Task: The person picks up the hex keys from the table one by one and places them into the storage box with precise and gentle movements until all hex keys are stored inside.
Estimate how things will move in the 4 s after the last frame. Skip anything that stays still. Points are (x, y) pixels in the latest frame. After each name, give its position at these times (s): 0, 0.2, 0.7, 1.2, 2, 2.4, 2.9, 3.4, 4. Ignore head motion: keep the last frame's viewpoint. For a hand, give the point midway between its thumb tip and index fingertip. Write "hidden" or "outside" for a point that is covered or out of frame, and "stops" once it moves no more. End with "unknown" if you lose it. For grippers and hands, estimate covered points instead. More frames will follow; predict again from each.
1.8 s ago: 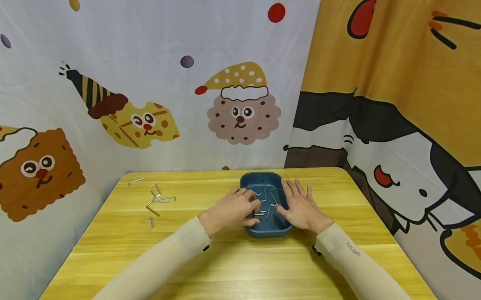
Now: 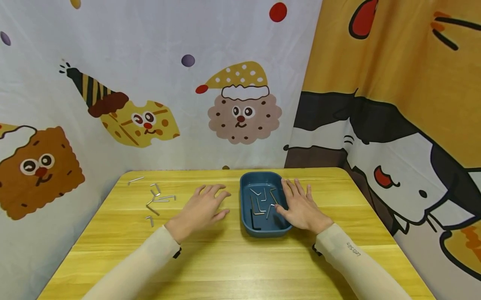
left hand: (231, 204) (218, 205) (191, 212) (176, 217) (164, 219) (157, 223) stops

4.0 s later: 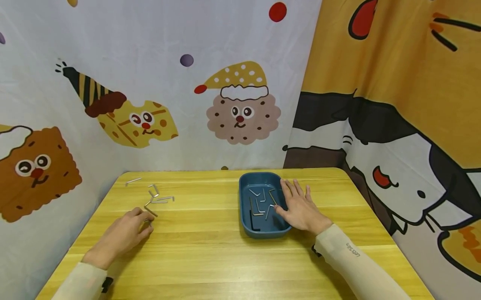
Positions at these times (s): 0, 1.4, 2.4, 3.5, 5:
short silver hex key: hidden hidden (180, 212) (202, 205) (238, 195)
left hand: (155, 226) (159, 222) (182, 212) (205, 206) (241, 196)

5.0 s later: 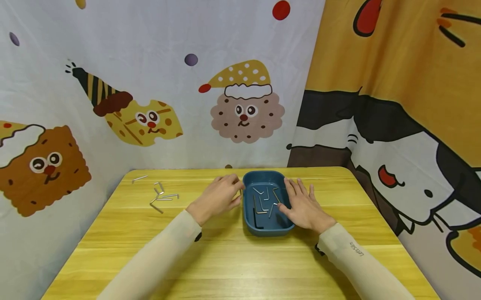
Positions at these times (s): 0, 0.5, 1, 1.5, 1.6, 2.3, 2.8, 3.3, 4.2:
left hand: (244, 194) (254, 190) (256, 190) (257, 188) (257, 187) (246, 180) (224, 184) (200, 192) (172, 201)

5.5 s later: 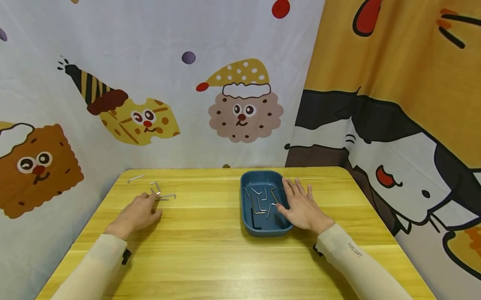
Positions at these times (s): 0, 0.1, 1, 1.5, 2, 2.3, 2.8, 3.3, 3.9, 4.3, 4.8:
long metallic hex key: hidden hidden hidden hidden hidden hidden hidden (174, 204) (181, 205) (185, 205) (192, 204)
left hand: (159, 205) (159, 206) (157, 208) (156, 207) (158, 206) (163, 203) (169, 202) (177, 198) (185, 198) (189, 198) (197, 198)

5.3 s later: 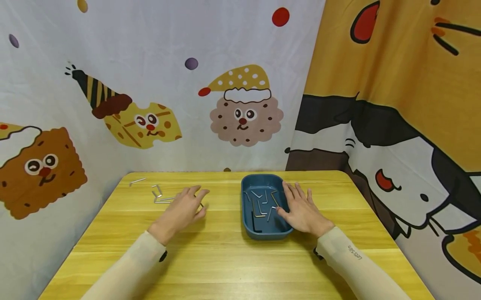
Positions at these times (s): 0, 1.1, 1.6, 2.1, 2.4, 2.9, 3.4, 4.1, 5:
long metallic hex key: (202, 206) (224, 204) (229, 202) (237, 203) hidden hidden hidden hidden (267, 228)
left hand: (207, 199) (230, 198) (235, 197) (244, 197) (249, 200) (256, 204) (264, 211) (270, 218) (275, 219)

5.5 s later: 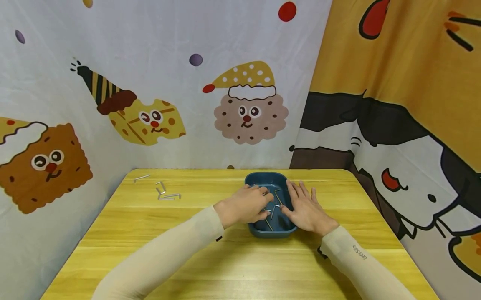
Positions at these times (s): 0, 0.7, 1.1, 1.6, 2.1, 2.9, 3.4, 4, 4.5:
left hand: (273, 208) (250, 197) (235, 194) (211, 192) (194, 192) (180, 190) (171, 188) (165, 188) (165, 188)

